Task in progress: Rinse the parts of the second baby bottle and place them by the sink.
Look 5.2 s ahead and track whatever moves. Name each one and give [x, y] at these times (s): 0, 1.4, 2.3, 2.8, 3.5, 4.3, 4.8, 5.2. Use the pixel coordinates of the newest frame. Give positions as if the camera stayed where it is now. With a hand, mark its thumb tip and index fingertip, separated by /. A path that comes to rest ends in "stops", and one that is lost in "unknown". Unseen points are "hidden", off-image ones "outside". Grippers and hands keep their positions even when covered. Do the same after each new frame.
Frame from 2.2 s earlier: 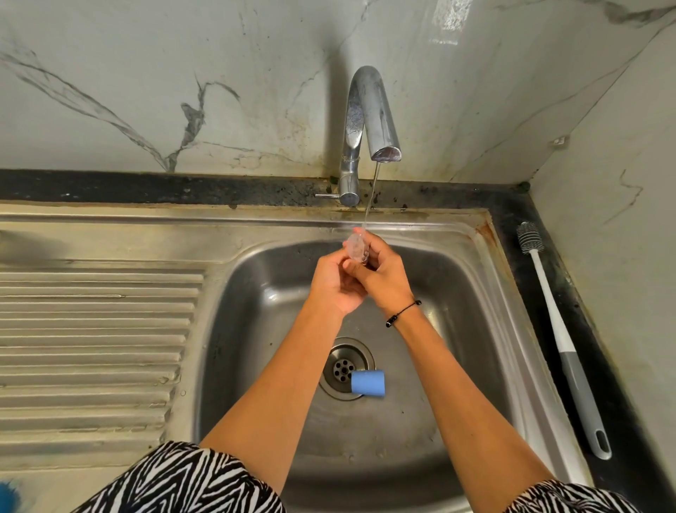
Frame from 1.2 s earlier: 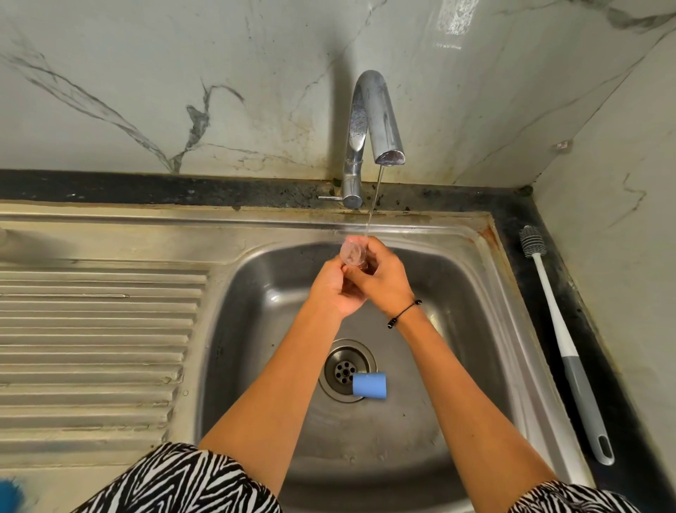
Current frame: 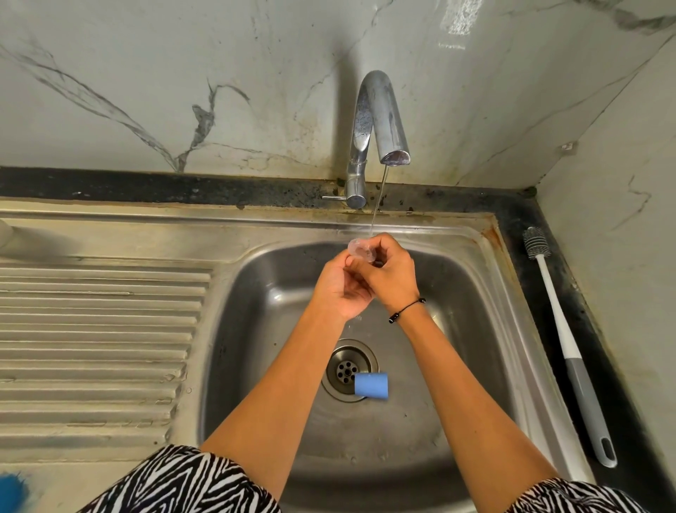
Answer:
clear silicone bottle nipple: [361, 250] [144, 375] hidden hidden outside stops
blue bottle cap: [371, 385] [371, 385] [371, 385] [371, 385] [371, 385] [350, 346] [362, 272] [360, 262]
left hand: [365, 249]/[373, 252] [91, 415]/[104, 385] outside outside [305, 371]/[318, 362] [338, 353]/[345, 352] [348, 271]/[354, 263] [343, 260]/[358, 261]
right hand: [348, 259]/[357, 250] [133, 389]/[125, 377] outside outside [317, 361]/[310, 354] [342, 357]/[357, 333] [351, 275]/[361, 258] [348, 265]/[363, 244]

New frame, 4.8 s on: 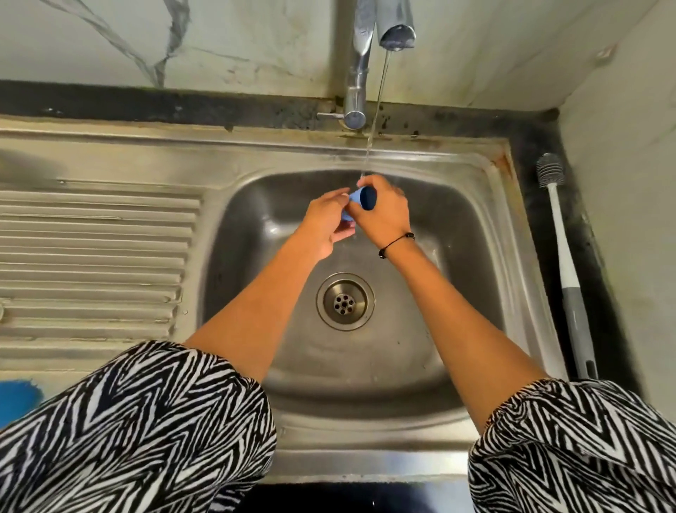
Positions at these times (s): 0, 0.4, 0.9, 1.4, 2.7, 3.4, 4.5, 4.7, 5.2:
blue bottle cap: [360, 201] [358, 189] [346, 203] [352, 180] [350, 168] [358, 172] [352, 179] [351, 175] [364, 176]
left hand: [345, 199]/[352, 192] [340, 188]/[357, 190] [330, 213]/[339, 211] [338, 189]/[347, 179] [342, 165]/[355, 159] [327, 178]/[347, 191] [339, 176]/[351, 182] [341, 172]/[352, 179] [348, 196]/[358, 195]
right hand: [349, 203]/[360, 186] [345, 191]/[362, 170] [334, 204]/[346, 175] [336, 177]/[359, 155] [341, 179]/[348, 180] [340, 186]/[367, 137] [361, 154]/[339, 189] [362, 150]/[341, 183] [351, 191]/[366, 157]

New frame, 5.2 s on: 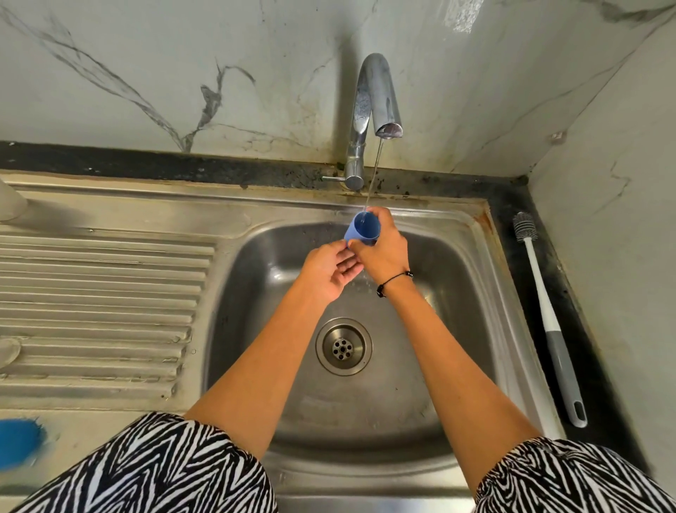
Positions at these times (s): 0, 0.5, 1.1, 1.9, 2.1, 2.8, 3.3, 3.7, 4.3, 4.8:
blue bottle cap: [362, 230] [365, 224] [357, 219] [352, 213] [358, 214] [360, 224] [359, 230] [348, 234] [339, 248] [269, 278]
left hand: [348, 246]/[357, 245] [343, 256]/[350, 255] [337, 225]/[353, 229] [336, 218]/[349, 221] [337, 219]/[356, 228] [346, 230]/[354, 231] [376, 214]/[370, 211] [347, 228]/[348, 222] [355, 251]/[337, 235] [276, 287]/[261, 275]
right hand: [351, 242]/[364, 213] [349, 235]/[368, 209] [348, 231]/[362, 199] [348, 224]/[362, 201] [350, 218]/[363, 190] [349, 220]/[370, 207] [377, 196]/[355, 242] [355, 219]/[352, 239] [353, 235]/[337, 279] [285, 276]/[276, 280]

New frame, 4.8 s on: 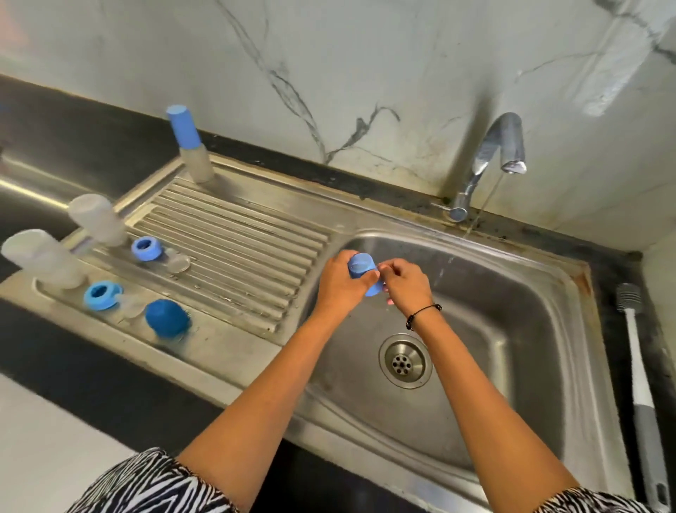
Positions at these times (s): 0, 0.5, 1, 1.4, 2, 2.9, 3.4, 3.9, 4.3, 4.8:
blue bottle cap: [364, 271] [326, 255] [215, 262] [200, 256] [202, 267] stops
left hand: [376, 272]/[366, 261] [332, 263]/[320, 240] [194, 275]/[202, 254] [188, 261]/[185, 239] [394, 260]/[403, 249] [450, 216]/[480, 187] [421, 235]/[426, 211] [256, 202]/[260, 183] [174, 165]/[182, 155] [179, 144]/[164, 125]
right hand: [384, 268]/[374, 270] [329, 272]/[327, 247] [216, 272]/[214, 254] [225, 271]/[229, 238] [426, 253]/[431, 236] [470, 207]/[456, 197] [459, 231]/[460, 202] [282, 202]/[269, 175] [197, 167]/[196, 150] [177, 149]/[192, 131]

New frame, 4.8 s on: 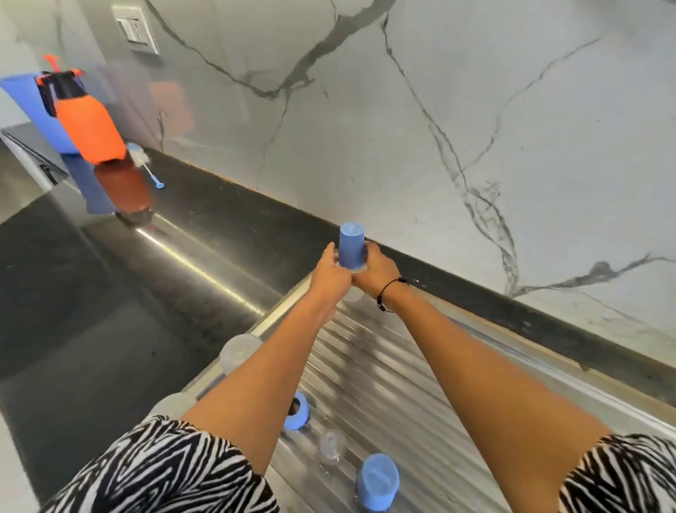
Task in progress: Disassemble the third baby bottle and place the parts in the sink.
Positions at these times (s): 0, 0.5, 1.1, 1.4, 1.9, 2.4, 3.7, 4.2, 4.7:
light blue bottle cap: [352, 242] [462, 289] outside outside outside outside outside outside hidden
translucent baby bottle body: [353, 288] [427, 327] outside outside outside outside outside outside outside
light blue bottle collar ring: [352, 263] [446, 305] outside outside outside outside outside outside outside
left hand: [351, 272]/[333, 243] [438, 346]/[429, 285] outside unknown
right hand: [343, 272]/[358, 248] [429, 302]/[455, 288] outside outside outside outside outside outside outside

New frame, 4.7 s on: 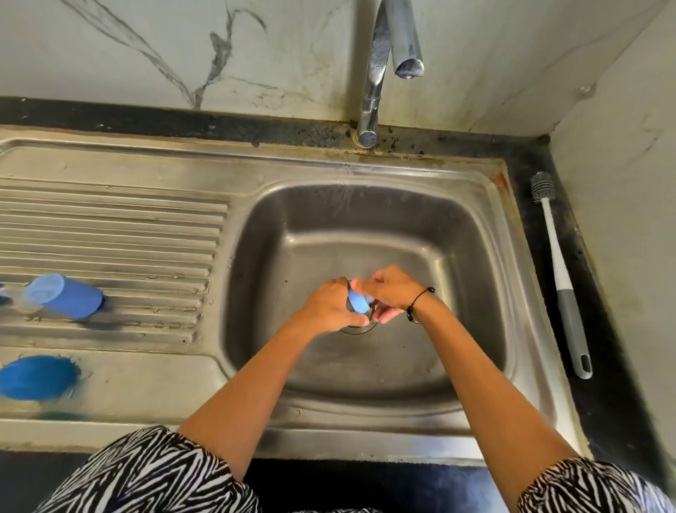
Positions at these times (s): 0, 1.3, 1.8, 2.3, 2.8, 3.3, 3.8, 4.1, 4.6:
translucent baby bottle body: [344, 304] [339, 315] [327, 314] [309, 327] [325, 319] [319, 334] [310, 355] [303, 372] [303, 372]
light blue bottle collar ring: [358, 301] [357, 313] [350, 306] [351, 299] [352, 313] [346, 307] [370, 279] [372, 281] [374, 283]
clear silicone bottle nipple: hidden hidden [362, 299] [367, 294] [365, 310] [357, 306] [375, 281] [375, 285] [374, 290]
left hand: [369, 317]/[351, 293] [334, 332]/[341, 298] [334, 335]/[334, 313] [334, 336]/[343, 312] [320, 337]/[314, 305] [310, 334]/[315, 304] [368, 284]/[367, 264] [373, 288]/[369, 268] [367, 286]/[373, 273]
right hand: [348, 275]/[364, 297] [347, 329]/[363, 321] [343, 316]/[345, 296] [362, 316]/[342, 290] [355, 331]/[345, 304] [338, 322]/[341, 293] [386, 257]/[354, 292] [371, 295]/[358, 289] [372, 290]/[366, 284]

